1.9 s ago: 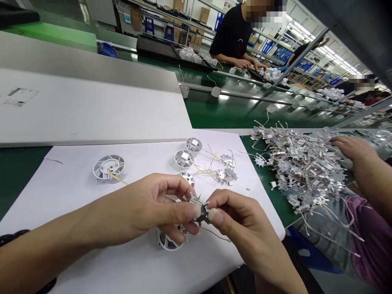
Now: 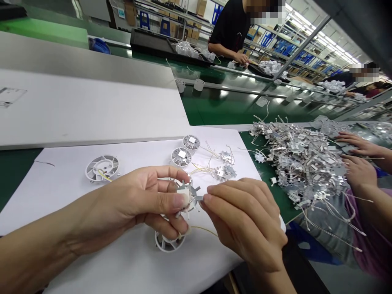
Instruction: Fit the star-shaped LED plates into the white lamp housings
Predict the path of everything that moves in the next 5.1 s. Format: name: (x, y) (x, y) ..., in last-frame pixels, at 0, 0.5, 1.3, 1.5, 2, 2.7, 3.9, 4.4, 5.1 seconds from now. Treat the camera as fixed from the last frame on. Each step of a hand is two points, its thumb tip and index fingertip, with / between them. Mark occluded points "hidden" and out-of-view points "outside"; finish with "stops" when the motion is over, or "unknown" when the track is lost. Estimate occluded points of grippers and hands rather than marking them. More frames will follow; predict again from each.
star-shaped LED plate with wires: (189, 196) (191, 200) (187, 198) (189, 193) (192, 192) (186, 197) (174, 234) stops
left hand: (200, 187)/(192, 179) (206, 203)/(191, 183) (193, 199)/(187, 183) (192, 203)/(190, 185) (192, 194)/(196, 185) (191, 207)/(187, 192) (171, 245)/(179, 230) unknown
right hand: (213, 196)/(200, 201) (207, 196)/(197, 201) (196, 197)/(194, 209) (197, 195)/(197, 204) (185, 206)/(198, 201) (181, 209)/(194, 211) (182, 226)/(199, 245) (183, 225)/(198, 246) (207, 231)/(192, 253)

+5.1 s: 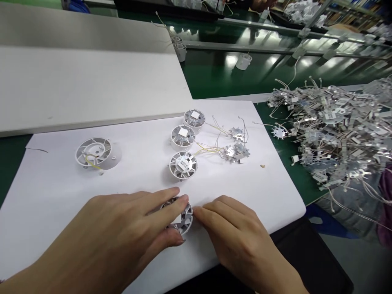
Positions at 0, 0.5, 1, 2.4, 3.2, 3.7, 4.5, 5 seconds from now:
star-shaped LED plate with wires: (181, 217) (154, 222) (127, 140) stops
white round lamp housing: (179, 220) (153, 226) (129, 145) stops
white round lamp housing: (95, 154) (95, 154) (115, 184) (173, 229) (179, 222) (167, 243) stops
star-shaped LED plate with wires: (233, 153) (233, 153) (233, 153) (233, 153) (238, 145) (224, 155) (168, 212) (179, 207)
right hand: (213, 214)/(197, 235) (167, 214)/(149, 202) (108, 213)/(113, 193) (225, 181)/(220, 186) (290, 116)/(277, 130) (278, 128)/(264, 149) (138, 230)/(147, 235) (177, 204)/(171, 244)

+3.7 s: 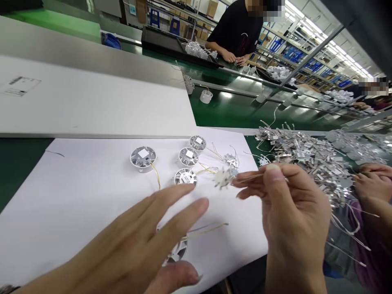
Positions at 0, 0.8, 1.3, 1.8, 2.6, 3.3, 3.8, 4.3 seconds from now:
star-shaped LED plate with wires: (224, 178) (175, 224) (186, 220) (179, 228) (176, 244) (178, 230) (176, 246) (176, 247)
left hand: (187, 262)/(197, 212) (168, 228)/(210, 195) (172, 239)/(188, 192) (185, 242)/(179, 227) (185, 262)/(174, 250) (186, 246)/(174, 231) (172, 265)/(169, 260) (174, 258)/(180, 239)
right hand: (262, 164)/(254, 177) (160, 233)/(159, 242) (188, 215)/(182, 249) (176, 228)/(177, 241) (178, 256)/(184, 263) (171, 249)/(182, 243) (178, 240)/(200, 258) (182, 239)/(201, 255)

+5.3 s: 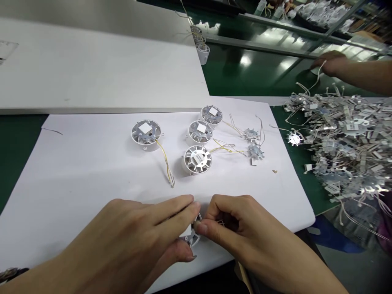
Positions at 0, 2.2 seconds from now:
white lamp housing with LED plate: (197, 160) (191, 166)
right hand: (194, 220)/(214, 242) (180, 185)/(177, 145)

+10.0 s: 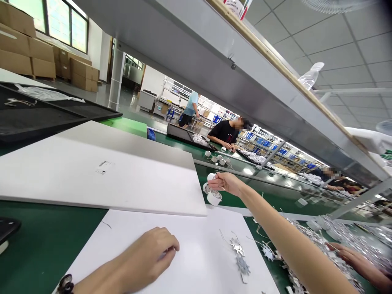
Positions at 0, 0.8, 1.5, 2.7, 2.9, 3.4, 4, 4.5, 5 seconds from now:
white round lamp housing: (212, 180) (197, 203) (172, 243) (172, 243) (172, 243) (172, 243) (172, 243) hidden hidden
white round lamp housing: (214, 197) outside outside stops
white round lamp housing: (207, 189) (198, 285) (206, 275) outside outside outside stops
star-shaped LED plate with wires: (243, 265) (243, 265) (243, 265) (243, 265) (243, 265) (244, 264) (222, 260) (223, 254) (230, 265)
left hand: (169, 250)/(173, 260) outside/(192, 263) (165, 224)/(181, 226) outside outside (224, 281)/(214, 292) (237, 279)/(239, 255) (241, 280)/(237, 246) (247, 266)/(242, 252)
right hand: (208, 172)/(207, 176) outside/(184, 267) (224, 279)/(208, 280) outside (249, 264)/(247, 267) (247, 258)/(247, 271) (237, 246)/(235, 263) (239, 248)/(232, 261) (245, 252)/(240, 270)

